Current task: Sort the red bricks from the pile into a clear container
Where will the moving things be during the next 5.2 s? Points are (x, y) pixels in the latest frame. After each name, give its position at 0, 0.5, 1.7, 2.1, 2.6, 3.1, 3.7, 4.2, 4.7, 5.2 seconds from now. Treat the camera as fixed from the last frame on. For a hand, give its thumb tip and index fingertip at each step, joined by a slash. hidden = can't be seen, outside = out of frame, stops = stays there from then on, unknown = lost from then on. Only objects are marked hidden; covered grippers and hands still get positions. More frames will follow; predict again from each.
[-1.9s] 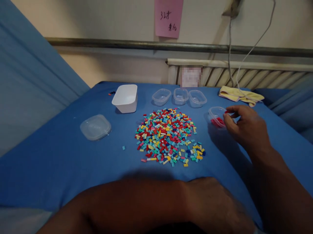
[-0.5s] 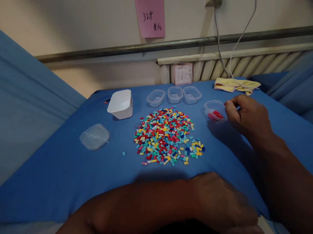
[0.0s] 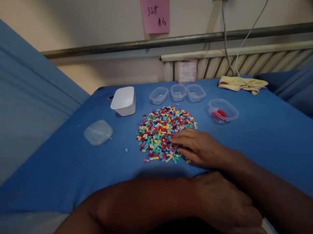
small red brick: hidden hidden hidden (179, 150) (179, 149) (178, 149) (182, 140) hidden hidden hidden
left hand: outside/(247, 227) outside/(246, 229) outside/(248, 233) outside/(252, 233) outside/(251, 233) outside outside/(252, 231) outside/(254, 230) outside/(255, 230) outside/(250, 226)
right hand: (179, 150)/(172, 149) (185, 159)/(174, 162) (180, 150)/(177, 150) (183, 152)/(177, 150) (185, 152)/(181, 153) (181, 152)/(179, 153) (187, 141)/(185, 142) (229, 109)/(224, 106) (197, 133)/(188, 131) (192, 140)/(178, 139)

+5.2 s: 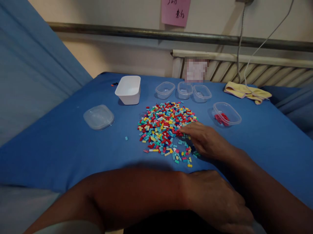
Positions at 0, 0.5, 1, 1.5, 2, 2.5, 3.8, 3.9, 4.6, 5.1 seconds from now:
right hand: (193, 138)/(180, 134) (189, 139)/(179, 136) (191, 138)/(179, 135) (188, 141)/(182, 140) (191, 141)/(186, 140) (185, 137)/(181, 138) (190, 134)/(185, 134) (190, 135)/(185, 136) (200, 127)/(192, 128) (232, 110)/(227, 106)

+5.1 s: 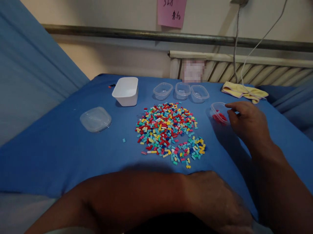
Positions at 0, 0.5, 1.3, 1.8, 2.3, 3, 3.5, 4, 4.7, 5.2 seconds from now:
right hand: (229, 111)/(224, 107) (176, 137)/(171, 137) (179, 138)/(175, 137) (179, 141)/(176, 140) (178, 143)/(176, 144) (193, 128)/(191, 127) (222, 113)/(218, 110) (196, 131)/(184, 128) (193, 132)/(187, 129) (188, 132)/(186, 134)

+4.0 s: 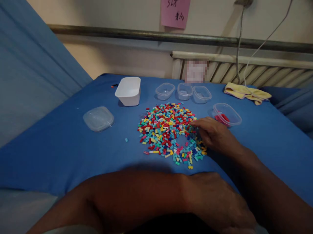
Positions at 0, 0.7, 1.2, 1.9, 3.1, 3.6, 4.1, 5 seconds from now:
small red brick: hidden hidden hidden hidden (180, 137) (200, 118) hidden hidden
left hand: outside/(242, 228) outside/(241, 227) outside/(242, 230) outside/(241, 227) outside/(241, 231) outside/(243, 232) outside/(244, 231) outside
right hand: (198, 132)/(186, 128) (195, 133)/(189, 130) (190, 133)/(188, 134) (192, 132)/(190, 134) (184, 139)/(183, 142) (201, 121)/(200, 121) (207, 121)/(204, 118) (188, 142)/(182, 141)

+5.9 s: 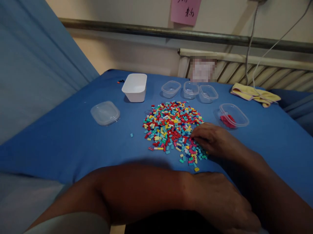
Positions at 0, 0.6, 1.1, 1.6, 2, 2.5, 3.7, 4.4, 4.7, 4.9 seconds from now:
small red brick: hidden (183, 141) (232, 105) hidden hidden hidden hidden hidden hidden hidden
right hand: (196, 137)/(191, 138) (187, 143)/(184, 145) (234, 109)/(231, 106) (198, 136)/(192, 136) (197, 137)/(192, 137) (198, 136)/(197, 136) (230, 111)/(227, 107) (181, 150)/(176, 150) (180, 139)/(174, 142) (176, 140)/(173, 145)

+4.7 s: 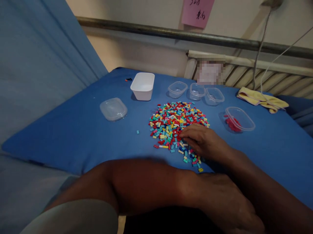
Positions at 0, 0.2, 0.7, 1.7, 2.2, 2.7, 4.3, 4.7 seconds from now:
right hand: (185, 138)/(179, 140) (180, 139)/(178, 143) (182, 138)/(180, 141) (182, 142)/(182, 144) (182, 138)/(178, 139) (183, 139)/(178, 141) (243, 117)/(236, 111) (201, 150)/(194, 148)

